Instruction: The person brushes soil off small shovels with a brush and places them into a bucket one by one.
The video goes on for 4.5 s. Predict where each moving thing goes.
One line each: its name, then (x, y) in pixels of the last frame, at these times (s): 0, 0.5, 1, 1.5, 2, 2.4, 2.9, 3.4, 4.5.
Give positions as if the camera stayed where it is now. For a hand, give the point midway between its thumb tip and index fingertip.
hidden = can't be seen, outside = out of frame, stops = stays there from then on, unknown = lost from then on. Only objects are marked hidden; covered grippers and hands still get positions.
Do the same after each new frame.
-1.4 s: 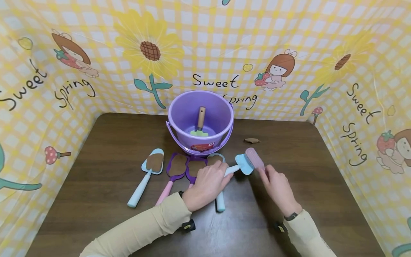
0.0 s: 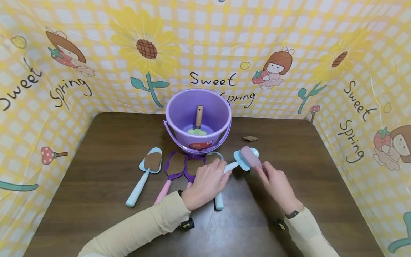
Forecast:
pink brush: (254, 161) (269, 156) (264, 156) (253, 160) (261, 157) (260, 156) (256, 161) (259, 159) (270, 157)
light blue pointed shovel: (234, 164) (236, 166) (235, 161) (236, 165) (238, 167) (239, 168) (238, 165) (239, 166) (244, 161)
left hand: (220, 171) (220, 172) (218, 169) (217, 169) (218, 170) (220, 170) (219, 168) (221, 169) (225, 162)
right hand: (251, 170) (264, 166) (259, 168) (249, 170) (255, 168) (254, 168) (251, 172) (254, 170) (263, 167)

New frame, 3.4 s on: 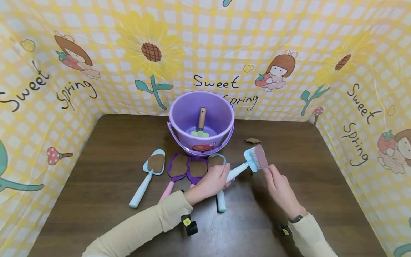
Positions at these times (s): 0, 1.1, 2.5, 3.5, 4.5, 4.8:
pink brush: (262, 161) (273, 159) (263, 166) (261, 168) stops
light blue pointed shovel: (242, 168) (247, 163) (203, 131) (202, 135) (185, 123) (193, 130)
left hand: (224, 171) (228, 164) (195, 126) (196, 124) (193, 131) (200, 140)
right hand: (257, 172) (266, 169) (259, 175) stops

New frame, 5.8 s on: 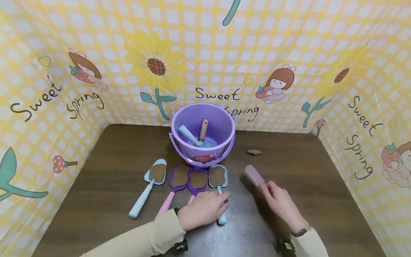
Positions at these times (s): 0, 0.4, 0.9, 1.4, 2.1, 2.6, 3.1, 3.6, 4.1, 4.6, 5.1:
pink brush: (258, 179) (256, 181) (255, 181) (253, 181) (242, 179) (240, 178) (242, 178) (246, 176) (242, 177) stops
light blue square shovel: (220, 191) (220, 191) (219, 193) (221, 189) (224, 181) stops
left hand: (221, 199) (219, 207) (218, 206) (212, 195) (212, 186) stops
right hand: (255, 188) (254, 190) (253, 190) (251, 190) (240, 190) (238, 188) (240, 188) (243, 187) (240, 187) stops

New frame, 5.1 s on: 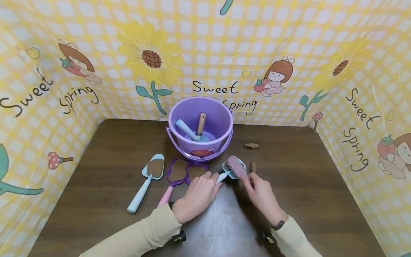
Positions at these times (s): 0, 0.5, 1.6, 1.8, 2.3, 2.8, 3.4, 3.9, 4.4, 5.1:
pink brush: (240, 171) (239, 172) (239, 171) (241, 170) (241, 166) (245, 166) (245, 164) (249, 165) stops
right hand: (236, 181) (236, 181) (237, 180) (239, 179) (239, 177) (242, 177) (244, 175) (245, 176) (247, 172) (249, 175)

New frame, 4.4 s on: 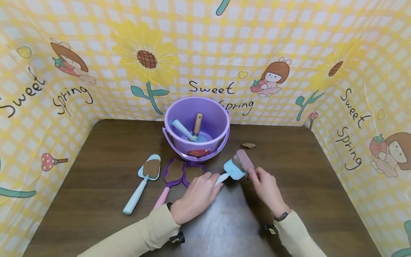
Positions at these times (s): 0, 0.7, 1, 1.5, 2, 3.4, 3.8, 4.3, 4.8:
pink brush: (247, 163) (248, 165) (252, 164) (242, 170) (249, 165) (243, 167) (238, 170) stops
right hand: (243, 173) (245, 175) (249, 174) (241, 179) (246, 175) (240, 178) (237, 180) stops

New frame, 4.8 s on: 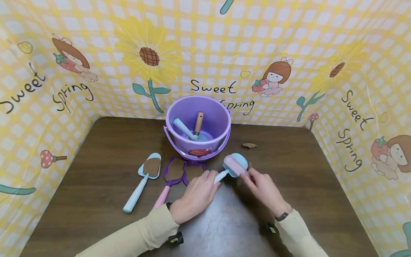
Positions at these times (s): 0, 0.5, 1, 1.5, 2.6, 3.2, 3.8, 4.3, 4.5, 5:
pink brush: (238, 168) (244, 165) (245, 163) (248, 163) (254, 161) (244, 166) (247, 165) (244, 168) (247, 166) (244, 171)
right hand: (238, 178) (241, 176) (241, 174) (245, 173) (251, 173) (242, 177) (243, 176) (241, 180) (241, 179) (239, 183)

